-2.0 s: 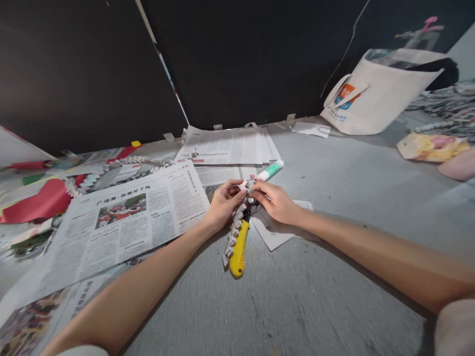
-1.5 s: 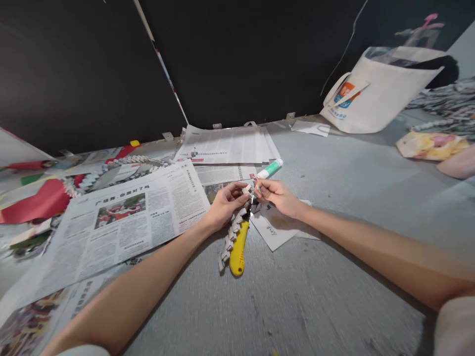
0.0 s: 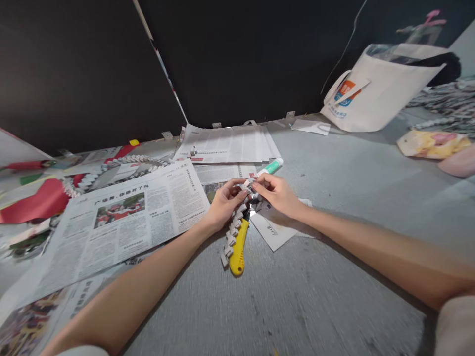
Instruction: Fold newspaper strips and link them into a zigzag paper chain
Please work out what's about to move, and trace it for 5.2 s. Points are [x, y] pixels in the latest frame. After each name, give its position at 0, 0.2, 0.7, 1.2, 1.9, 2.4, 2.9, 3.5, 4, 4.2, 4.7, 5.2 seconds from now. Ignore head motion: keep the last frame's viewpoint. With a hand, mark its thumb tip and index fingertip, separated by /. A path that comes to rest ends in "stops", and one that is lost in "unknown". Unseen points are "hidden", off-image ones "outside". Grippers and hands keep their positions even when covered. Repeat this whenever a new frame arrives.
zigzag folded paper chain: [237, 222] [237, 224] [237, 224] [237, 227] [236, 224] [236, 224] [235, 225] [236, 227] [236, 226] [234, 226] [230, 232] [230, 231]
left hand: [249, 192]/[247, 184] [250, 192]/[247, 185] [251, 193]/[248, 185] [253, 195]/[249, 188] [248, 191]/[243, 185] [249, 190]/[238, 189] [247, 188]/[238, 192] [250, 190]/[240, 195] [251, 191]/[242, 193] [249, 189]/[239, 192] [252, 196]/[240, 197] [252, 196]/[240, 198]
right hand: [252, 185]/[258, 191] [252, 185]/[258, 191] [252, 186]/[259, 192] [251, 188]/[257, 194] [251, 189]/[260, 198] [251, 188]/[258, 198] [250, 189]/[259, 199] [251, 190]/[261, 201] [248, 188]/[258, 196] [249, 189]/[252, 194] [250, 200]/[255, 204] [253, 215]/[264, 223]

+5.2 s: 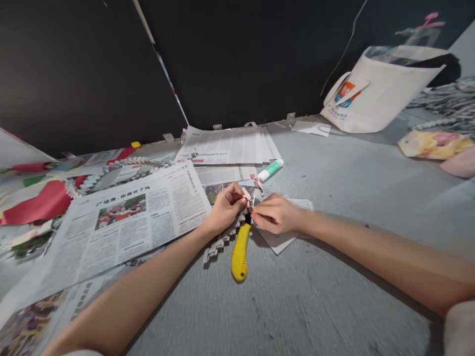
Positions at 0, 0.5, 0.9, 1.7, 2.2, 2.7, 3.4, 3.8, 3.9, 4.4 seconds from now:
right hand: [253, 217]/[265, 225] [251, 217]/[257, 224] [251, 216]/[251, 220] [250, 216]/[250, 220] [251, 215]/[250, 219] [250, 216]/[249, 219] [252, 217]/[256, 223] stops

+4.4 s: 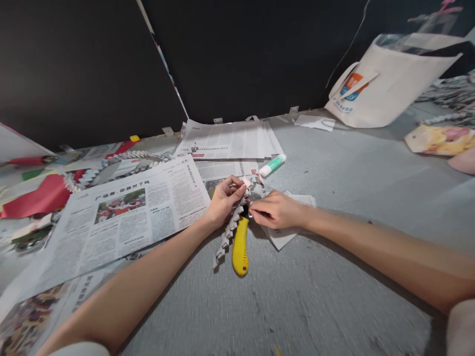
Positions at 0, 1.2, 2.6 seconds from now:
small newspaper piece: [281, 225] [272, 220] [262, 208]
left hand: [249, 187]/[240, 189] [246, 184]/[239, 186] [242, 180]/[235, 182]
right hand: [253, 213]/[255, 218] [251, 198]/[255, 209] [255, 183]/[258, 186]

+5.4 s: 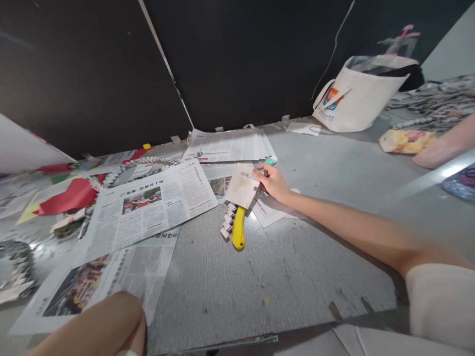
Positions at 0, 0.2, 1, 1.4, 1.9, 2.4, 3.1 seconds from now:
small newspaper piece: [243, 187] [240, 180] [243, 168] [246, 176] [243, 181] [242, 177] [241, 172]

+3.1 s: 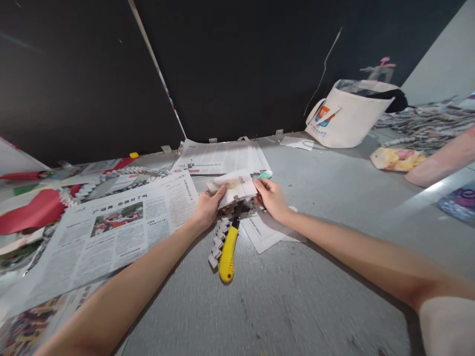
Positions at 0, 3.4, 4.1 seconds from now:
yellow utility knife: [229, 249] [273, 191] [267, 180]
small newspaper piece: [235, 188] [226, 183] [234, 192]
left hand: [229, 184]/[227, 193] [222, 186]/[217, 186] unknown
right hand: [252, 181]/[254, 191] [258, 188]/[250, 187] [265, 175]/[258, 176]

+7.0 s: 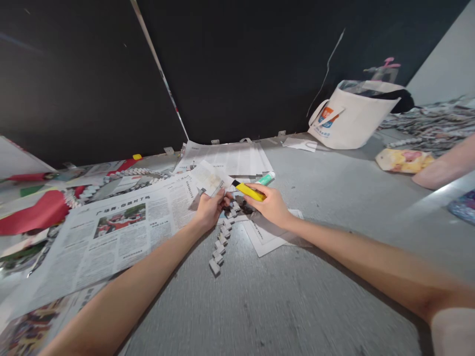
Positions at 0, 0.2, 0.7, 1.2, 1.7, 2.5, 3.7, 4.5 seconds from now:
yellow utility knife: [247, 191] [249, 189] [259, 178] [253, 185] [251, 187] [254, 180] [273, 188] [273, 189]
small newspaper piece: [209, 180] [208, 179] [205, 178] [203, 177] [201, 178] [207, 173] [228, 186] [224, 189]
left hand: [229, 186]/[226, 194] [228, 186]/[225, 195] [219, 185]/[213, 193] [217, 179]/[219, 189] [212, 178]/[214, 192] [221, 180]/[222, 196] [225, 198]/[227, 181] [239, 203]/[241, 202]
right hand: [245, 196]/[242, 187] [245, 195]/[243, 185] [257, 184]/[257, 172] [251, 191]/[249, 179] [250, 195]/[248, 186] [255, 186]/[253, 184] [276, 193]/[277, 199] [276, 194]/[276, 200]

